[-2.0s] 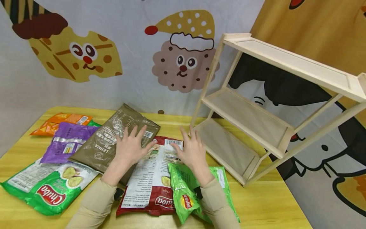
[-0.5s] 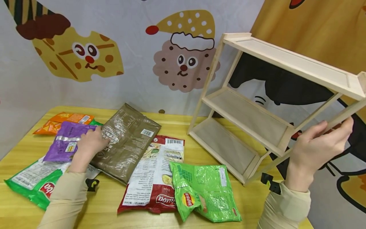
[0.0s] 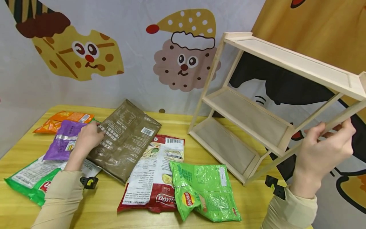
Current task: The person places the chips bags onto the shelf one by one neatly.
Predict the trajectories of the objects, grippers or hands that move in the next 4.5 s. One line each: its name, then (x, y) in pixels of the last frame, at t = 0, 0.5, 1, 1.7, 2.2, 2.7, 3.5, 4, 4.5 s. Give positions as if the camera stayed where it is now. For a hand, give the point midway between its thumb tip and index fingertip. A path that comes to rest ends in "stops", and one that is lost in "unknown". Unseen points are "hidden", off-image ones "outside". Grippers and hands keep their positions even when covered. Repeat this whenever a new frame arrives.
brown and light blue cassava chips bag: (120, 140) (117, 132) (116, 122) (127, 116) (139, 131) (141, 142) (134, 149) (135, 149) (136, 144)
left hand: (101, 127) (104, 116) (105, 106) (120, 104) (132, 127) (136, 151) (134, 170) (123, 168) (119, 151)

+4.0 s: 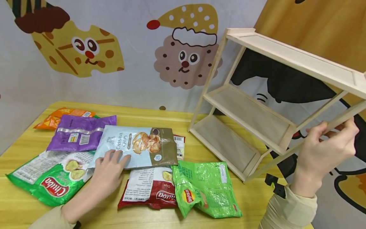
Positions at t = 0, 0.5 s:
left hand: (124, 165) (120, 148)

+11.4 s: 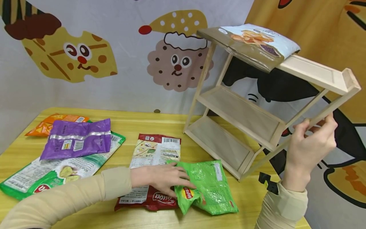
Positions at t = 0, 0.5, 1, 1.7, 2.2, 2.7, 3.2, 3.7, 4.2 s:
light green Lay's chips bag: (204, 187) (205, 180) (203, 168) (181, 145) (168, 155) (163, 159) (165, 159) (163, 159) (158, 159)
left hand: (187, 193) (186, 176) (182, 160) (164, 141) (153, 136) (146, 138) (160, 170) (157, 169) (144, 159)

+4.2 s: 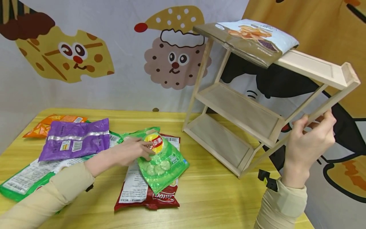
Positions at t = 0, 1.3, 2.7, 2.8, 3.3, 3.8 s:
light green Lay's chips bag: (157, 158) (139, 153) (145, 115) (144, 110) (146, 75) (172, 30)
left hand: (143, 159) (153, 162) (133, 107) (131, 101) (133, 66) (156, 19)

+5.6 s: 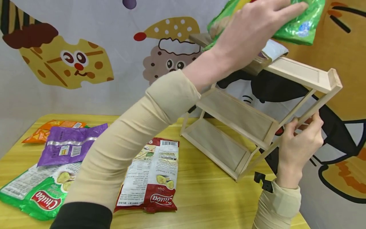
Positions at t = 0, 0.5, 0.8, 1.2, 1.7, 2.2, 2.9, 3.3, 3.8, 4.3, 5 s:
light green Lay's chips bag: hidden hidden hidden (294, 69) (294, 69) (298, 65) (298, 61) stops

